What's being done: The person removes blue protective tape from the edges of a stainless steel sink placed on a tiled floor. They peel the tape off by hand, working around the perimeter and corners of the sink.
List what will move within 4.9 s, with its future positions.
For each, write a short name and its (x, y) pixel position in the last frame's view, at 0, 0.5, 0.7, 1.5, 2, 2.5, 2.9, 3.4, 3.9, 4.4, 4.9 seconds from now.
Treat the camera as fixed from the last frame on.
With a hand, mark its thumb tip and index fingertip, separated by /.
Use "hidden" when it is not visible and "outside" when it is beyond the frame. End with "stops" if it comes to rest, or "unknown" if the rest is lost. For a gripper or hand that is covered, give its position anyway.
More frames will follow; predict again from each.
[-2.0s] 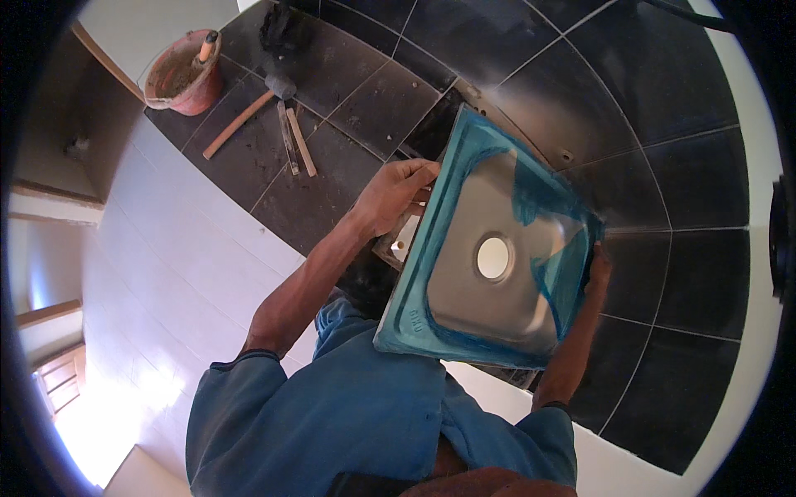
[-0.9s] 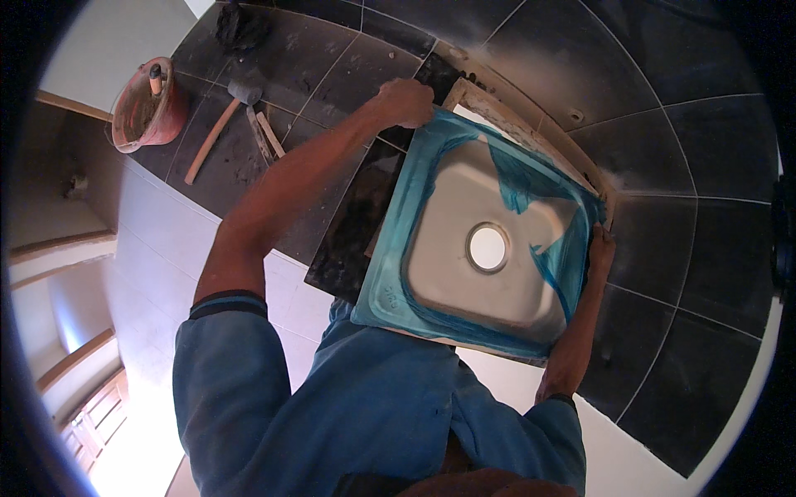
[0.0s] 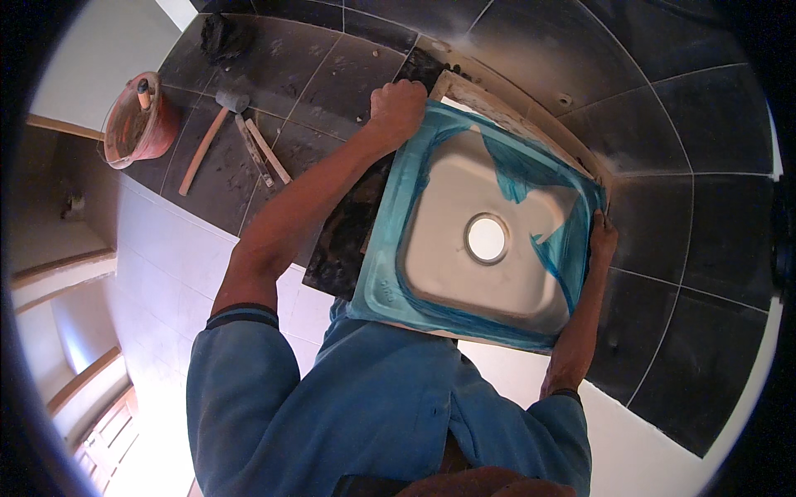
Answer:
stainless steel sink: (478, 230) (477, 232) (477, 231) (476, 230) (465, 229) (463, 220) stops
blue protective film: (402, 199) (402, 197) (404, 197) (422, 206) (428, 216) (420, 205) (415, 198) stops
left hand: (422, 104)/(410, 99) (425, 95)/(414, 91) (411, 144)/(408, 163) (406, 160)/(429, 174) (408, 168)/(428, 174) (403, 173)/(424, 178) (398, 176)/(420, 183) stops
right hand: (599, 211)/(600, 214) (593, 217)/(596, 219) (593, 219)/(590, 222) (571, 193)/(579, 186) (444, 125)/(422, 121) (448, 125)/(435, 117) (434, 116)/(429, 106) (432, 114)/(425, 107) (440, 117)/(432, 108) (430, 119)/(426, 112) (438, 115)/(427, 103)

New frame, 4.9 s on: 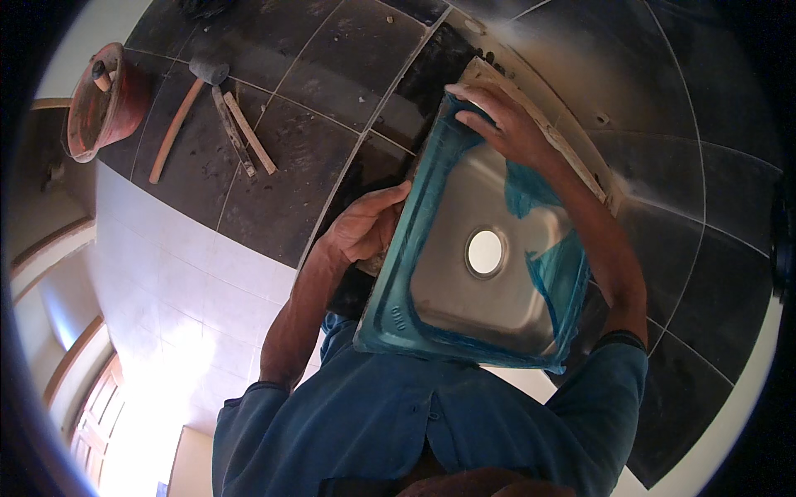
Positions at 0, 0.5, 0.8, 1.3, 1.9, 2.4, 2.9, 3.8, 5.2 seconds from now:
right hand: (464, 115)/(453, 97) (468, 122)/(465, 116) (450, 121)/(443, 106) (461, 124)/(452, 110) (460, 134)/(456, 126) (448, 137)/(440, 126) (446, 145)/(437, 125) (444, 144)/(435, 127) (441, 151)/(434, 137)

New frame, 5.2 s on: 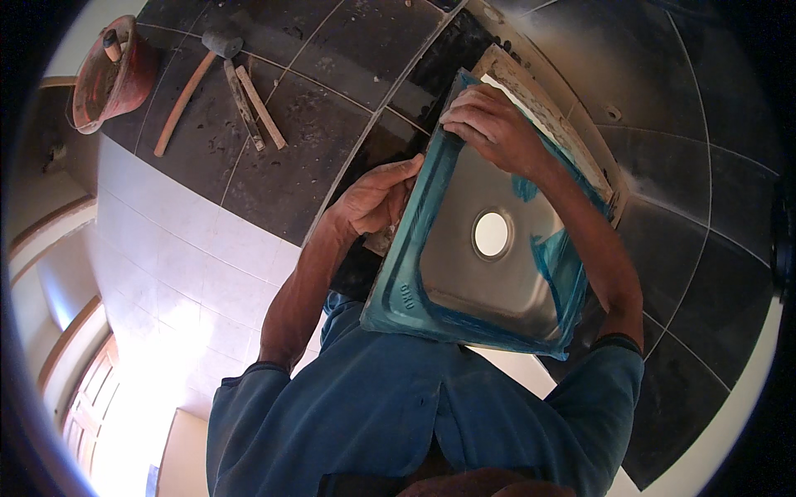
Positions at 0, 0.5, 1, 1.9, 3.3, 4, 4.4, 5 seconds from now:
stainless steel sink: (481, 229) (481, 228) (477, 231) (475, 238) (474, 244) (473, 249) (473, 245) (476, 242)
blue protective film: (428, 189) (430, 189) (430, 195) (451, 205) (441, 208) (401, 244) (411, 245) (414, 239)
left hand: (411, 155)/(436, 169) (412, 156)/(439, 169) (412, 155)/(439, 168) (431, 150)/(451, 162) (427, 150)/(445, 163) (427, 147)/(449, 159) (426, 147)/(446, 159) (427, 149)/(444, 163)
right hand: (455, 133)/(448, 118) (468, 140)/(465, 124) (458, 139)/(452, 127) (474, 145)/(470, 132) (465, 154)/(462, 142) (392, 319)/(374, 308) (417, 310)/(405, 300) (393, 298)/(411, 295)

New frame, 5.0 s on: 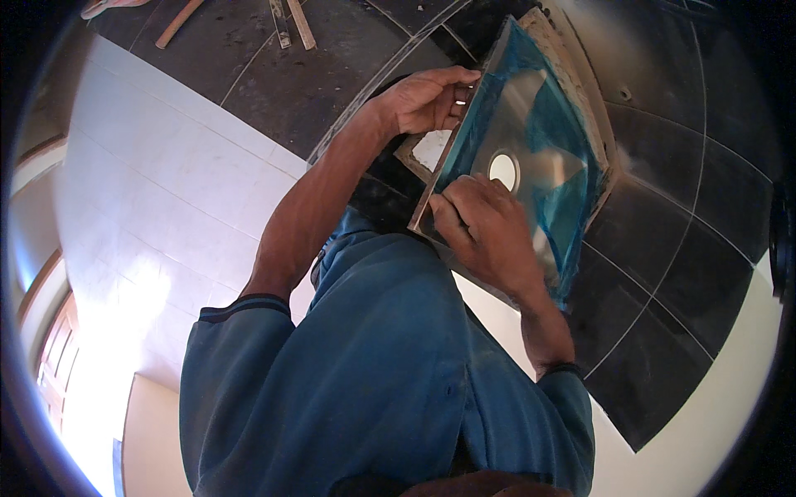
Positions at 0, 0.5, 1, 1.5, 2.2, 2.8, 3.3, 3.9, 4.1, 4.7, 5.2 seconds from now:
blue protective film: (468, 144) (468, 145) (471, 143) (470, 142) (472, 140) (474, 138) (474, 139) (467, 143) (469, 139) (475, 134) (476, 129)
right hand: (434, 208)/(454, 207) (444, 209)/(464, 194) (456, 201)/(471, 195) (442, 191)/(460, 184) (444, 186)/(463, 190) (450, 183)/(468, 191) (464, 180)/(473, 181) (469, 173)/(448, 162) (469, 172)/(450, 161) (480, 176)/(484, 166) (460, 165)/(482, 175)

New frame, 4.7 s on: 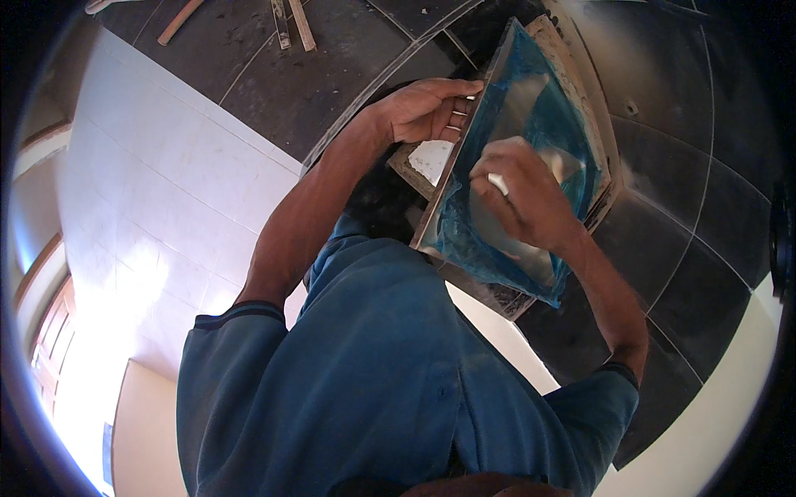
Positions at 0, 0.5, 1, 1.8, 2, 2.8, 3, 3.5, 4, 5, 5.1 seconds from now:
stainless steel sink: (507, 174) (508, 171) (509, 170) (512, 169) (508, 172) (446, 178) (428, 195) (422, 238) (413, 246) (424, 242) (425, 241)
blue protective film: (473, 147) (474, 141) (474, 141) (473, 141) (469, 138) (321, 137) (296, 167) (266, 160) (273, 167) (268, 190) (270, 191)
left hand: (477, 82)/(489, 101) (478, 81)/(490, 101) (476, 83)/(491, 100) (472, 82)/(488, 102) (478, 76)/(496, 99) (301, 71)/(343, 73) (238, 111)/(290, 105) (269, 192)/(254, 115) (274, 201)/(244, 114) (226, 156)/(245, 138) (239, 183)/(235, 138)
right hand: (475, 190)/(480, 180) (456, 178)/(478, 188) (464, 184)/(480, 187) (498, 171)/(499, 157) (565, 97)/(573, 91) (538, 48)/(569, 50) (526, 34)/(563, 31) (412, 47)/outside (291, 79)/(277, 60) (281, 147)/(267, 119) (285, 143)/(270, 121)

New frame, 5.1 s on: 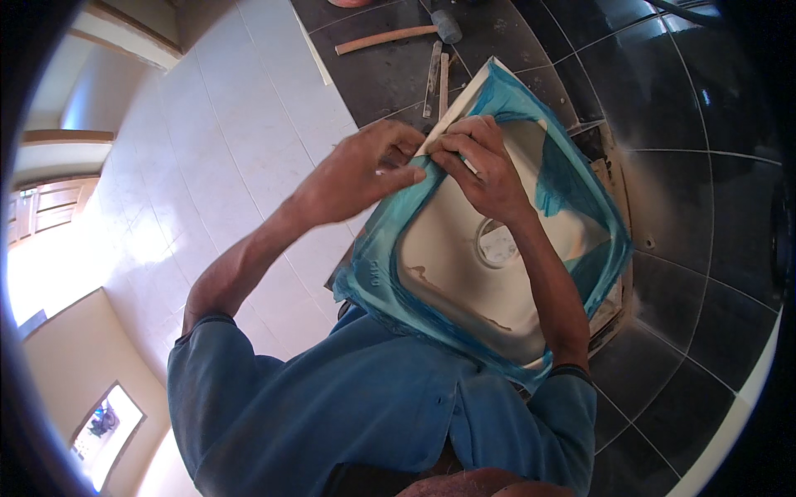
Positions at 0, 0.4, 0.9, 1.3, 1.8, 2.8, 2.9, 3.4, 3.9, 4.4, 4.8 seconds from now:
blue protective film: (422, 176) (419, 179) (420, 184) (418, 190) (417, 195) (411, 208) (412, 211) (405, 217) (398, 228) (399, 230) (391, 244)
left hand: (421, 160)/(417, 144) (419, 163)/(408, 157) (415, 182)/(412, 162) (413, 179)/(404, 170) (409, 196)/(403, 179) (401, 210)/(399, 197) (403, 213)/(403, 198) (398, 218)/(397, 204) (386, 230)/(390, 208) (390, 238)/(393, 228) (338, 181)/(352, 185)
right hand: (439, 160)/(438, 147) (437, 164)/(435, 152) (434, 174)/(432, 163) (426, 178)/(423, 163) (432, 196)/(430, 180) (417, 211)/(413, 194) (420, 215)/(416, 200) (420, 221)/(415, 205) (415, 228)/(412, 219) (408, 237)/(403, 217) (410, 244)/(409, 233)

